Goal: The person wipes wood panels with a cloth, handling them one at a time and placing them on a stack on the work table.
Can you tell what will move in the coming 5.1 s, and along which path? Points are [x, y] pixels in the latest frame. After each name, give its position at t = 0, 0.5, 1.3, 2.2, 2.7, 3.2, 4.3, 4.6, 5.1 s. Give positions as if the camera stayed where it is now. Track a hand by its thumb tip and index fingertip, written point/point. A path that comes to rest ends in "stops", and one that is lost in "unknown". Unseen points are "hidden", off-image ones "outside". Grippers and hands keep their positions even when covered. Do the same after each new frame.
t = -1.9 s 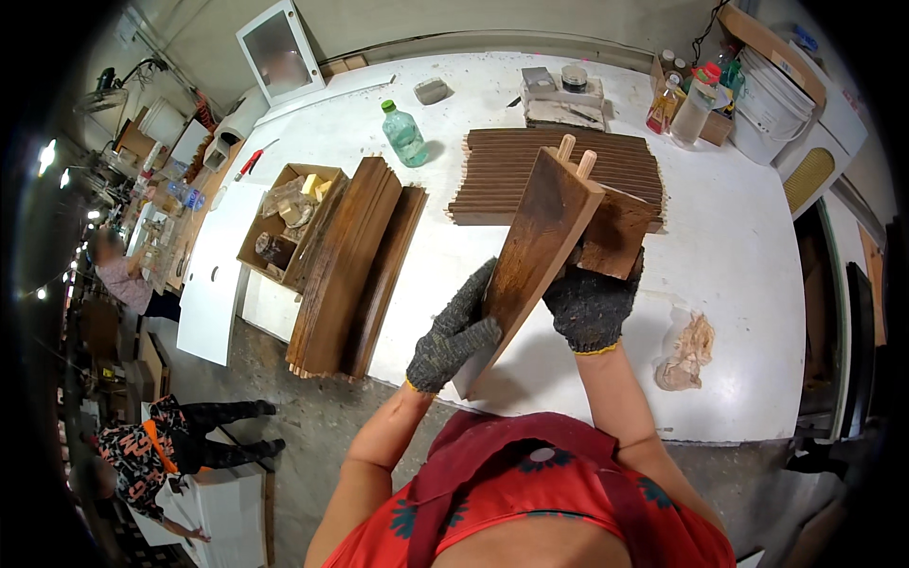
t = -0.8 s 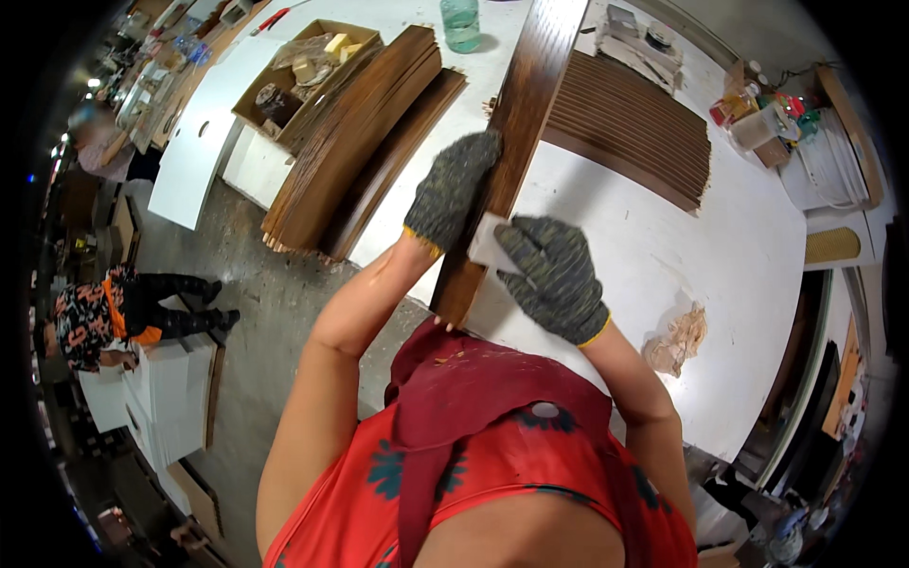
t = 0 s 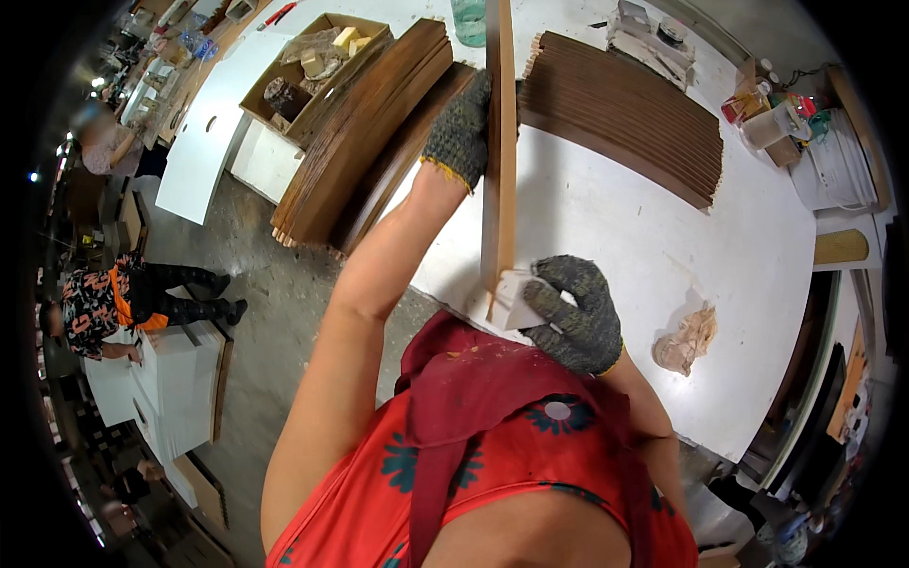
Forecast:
dark wood panel with dowels: [500, 121] [527, 149] [537, 211] [533, 165] [529, 145] [519, 148] [550, 146] [559, 149] [583, 155]
sanding block: [517, 300] [500, 217] [656, 91] [594, 265] [615, 271] [604, 261] [577, 275] [615, 284] [565, 273]
left hand: [487, 74]/[512, 89] [534, 180]/[541, 157] [524, 233]/[544, 229] [518, 127]/[529, 118] [538, 154]/[554, 155] [543, 178]/[556, 173] [576, 186]/[580, 172] [576, 179]/[585, 171] [584, 180]/[595, 176]
right hand: [532, 325]/[523, 291] [526, 246]/[508, 199] [652, 111]/[670, 83] [599, 290]/[574, 239] [644, 290]/[604, 245] [594, 293]/[617, 254] [589, 296]/[573, 286] [625, 303]/[617, 272] [614, 289]/[568, 268]

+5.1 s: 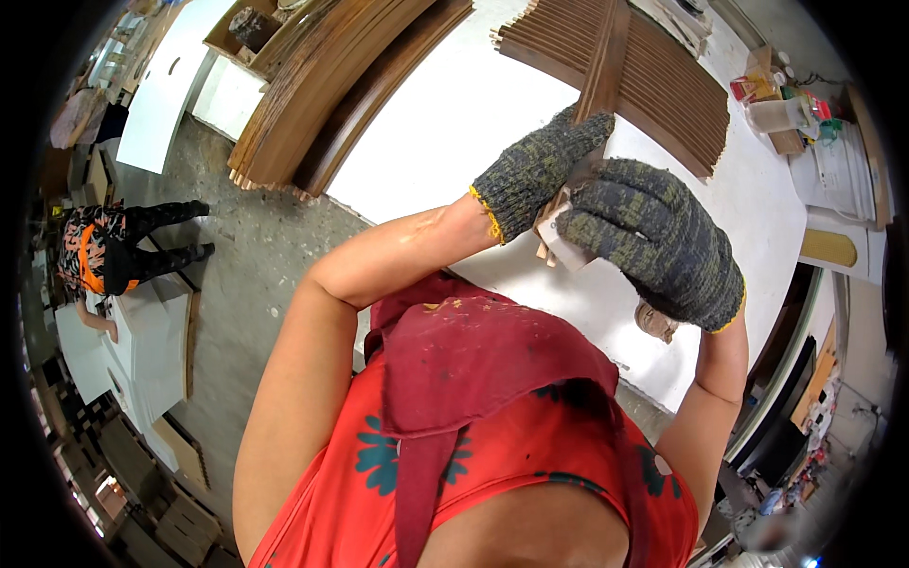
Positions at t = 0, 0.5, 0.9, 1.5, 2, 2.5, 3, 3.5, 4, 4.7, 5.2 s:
dark wood panel with dowels: [598, 99] [601, 103] [581, 106] [605, 108] [573, 108] [571, 102] [577, 93] [572, 92] [585, 87] [591, 95] [594, 95]
sanding block: [567, 230] [582, 249] [566, 252] [562, 260] [604, 244] [612, 268] [584, 290] [579, 278] [611, 253] [625, 198] [622, 223]
left hand: [598, 127]/[606, 125] [594, 163]/[603, 136] [583, 145]/[597, 133] [582, 173]/[591, 134] [564, 108]/[591, 128] [571, 119]/[599, 121] [579, 105]/[604, 105] [577, 101]/[602, 97] [584, 74]/[618, 82] [565, 81]/[600, 85] [580, 112]/[599, 86]
right hand: [619, 253]/[573, 226] [633, 271]/[591, 238] [627, 276]/[576, 249] [615, 268]/[577, 244] [600, 281]/[622, 216] [598, 300]/[621, 238] [586, 316]/[598, 259] [579, 308]/[595, 249] [600, 275]/[638, 240] [616, 221]/[658, 188] [609, 243]/[657, 204]

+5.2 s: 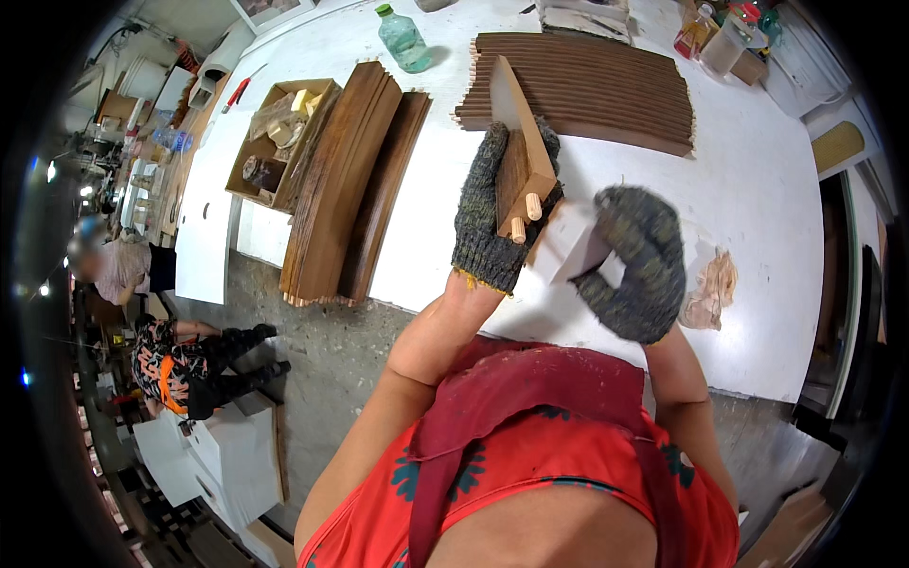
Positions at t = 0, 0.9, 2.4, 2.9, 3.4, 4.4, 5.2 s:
dark wood panel with dowels: [520, 145] [507, 150] [401, 201] [403, 194] [496, 218] [526, 291] [527, 294]
sanding block: [568, 243] [538, 272] [579, 259] [580, 269] [435, 286] [596, 242] [530, 282]
left hand: [513, 166]/[523, 134] [490, 152]/[515, 137] [400, 260]/[418, 245] [381, 254]/[410, 237] [454, 347]/[458, 294] [462, 343]/[477, 332] [472, 355]/[480, 334]
right hand: [572, 263]/[582, 214] [568, 290]/[556, 241] [584, 284]/[591, 245] [582, 292]/[588, 251] [458, 310]/[440, 252] [591, 262]/[604, 228] [545, 291]/[538, 258]

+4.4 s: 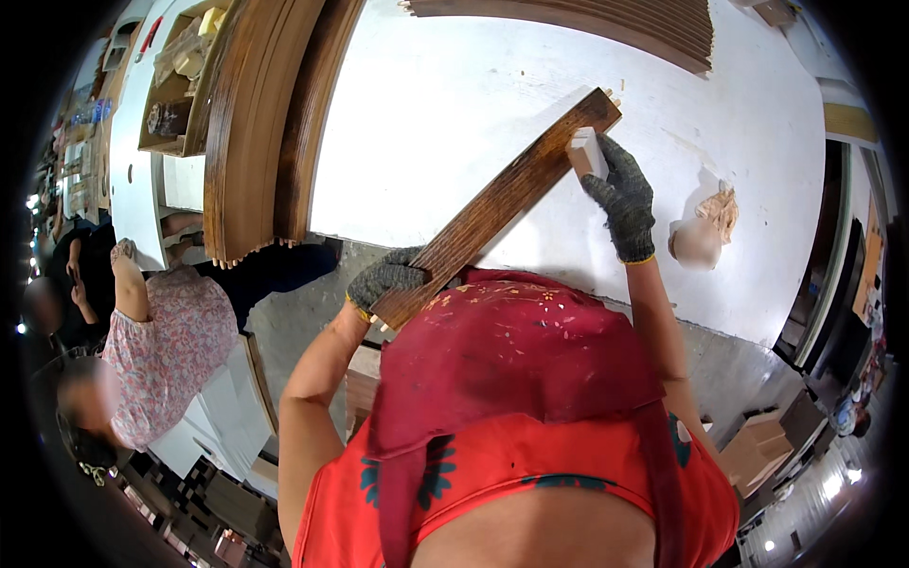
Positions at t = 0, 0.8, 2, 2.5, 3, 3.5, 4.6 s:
dark wood panel with dowels: [497, 206] [499, 213] [508, 163] [503, 164] [503, 164] [465, 161] [456, 162]
sanding block: [587, 155] [505, 205] [610, 165] [498, 145] [457, 152] [408, 159] [401, 158]
crumpled stained cloth: [706, 227] [706, 227] [706, 227] [706, 227] [729, 215] [650, 166] [500, 126]
left hand: [424, 275]/[440, 257] [437, 294]/[445, 262] [521, 194]/[489, 133] [519, 183]/[482, 135] [478, 175]/[444, 139] [432, 179]/[407, 155] [424, 178]/[381, 149]
right hand: [579, 179]/[597, 139] [524, 218]/[515, 175] [630, 184]/[600, 154] [664, 191]/[670, 170] [715, 204]/[727, 201] [651, 144]/[659, 123] [528, 153]/[489, 111]

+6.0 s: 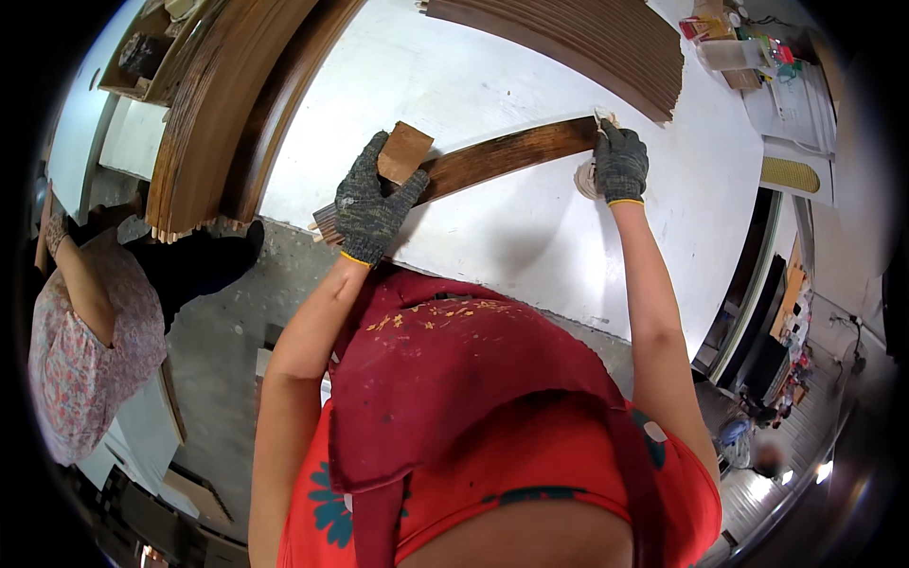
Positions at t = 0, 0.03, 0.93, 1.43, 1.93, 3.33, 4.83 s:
dark wood panel with dowels: [466, 168] [466, 167] [458, 172] [454, 172] [458, 169] [458, 173] [485, 169]
sanding block: [403, 152] [402, 153] [406, 154] [403, 154] [399, 154] [351, 145] [370, 144]
crumpled stained cloth: [598, 153] [596, 153] [517, 145] [502, 147] [502, 150] [493, 156] [640, 208]
left hand: [425, 176]/[383, 140] [426, 176]/[383, 140] [427, 179]/[384, 141] [426, 179]/[381, 141] [420, 179]/[380, 141] [374, 160]/[343, 138] [392, 161]/[360, 136]
right hand: [598, 135]/[599, 125] [600, 134]/[601, 124] [528, 173]/[505, 133] [516, 167]/[491, 135] [511, 176]/[488, 145] [504, 176]/[486, 149] [646, 188]/[650, 176]

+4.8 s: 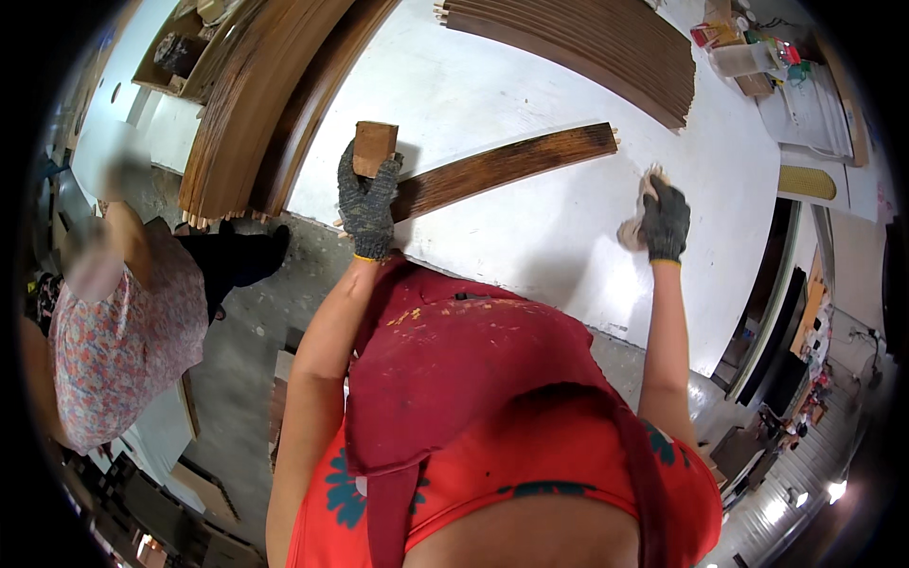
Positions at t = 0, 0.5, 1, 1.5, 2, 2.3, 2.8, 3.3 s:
dark wood panel with dowels: [483, 172] [477, 177] [472, 185] [370, 99] [325, 85] [317, 100] stops
sanding block: [374, 148] [555, 209] [598, 236] [592, 244] [591, 242] [593, 242] [590, 233] [585, 227]
crumpled stained cloth: [643, 210] [642, 242] stops
left hand: [393, 163]/[366, 141] [554, 241]/[544, 184] [499, 202]/[501, 150] [378, 141]/[358, 104] [335, 91]/[333, 72] [336, 157]/[327, 140] [284, 216]/[250, 222] [289, 215]/[255, 225]
right hand: [649, 190]/[653, 178] [589, 245]/[570, 196] [617, 251]/[598, 210] [609, 253]/[586, 223] [612, 249]/[587, 219] [611, 250]/[589, 221] [612, 235]/[579, 212] [613, 229]/[573, 207]

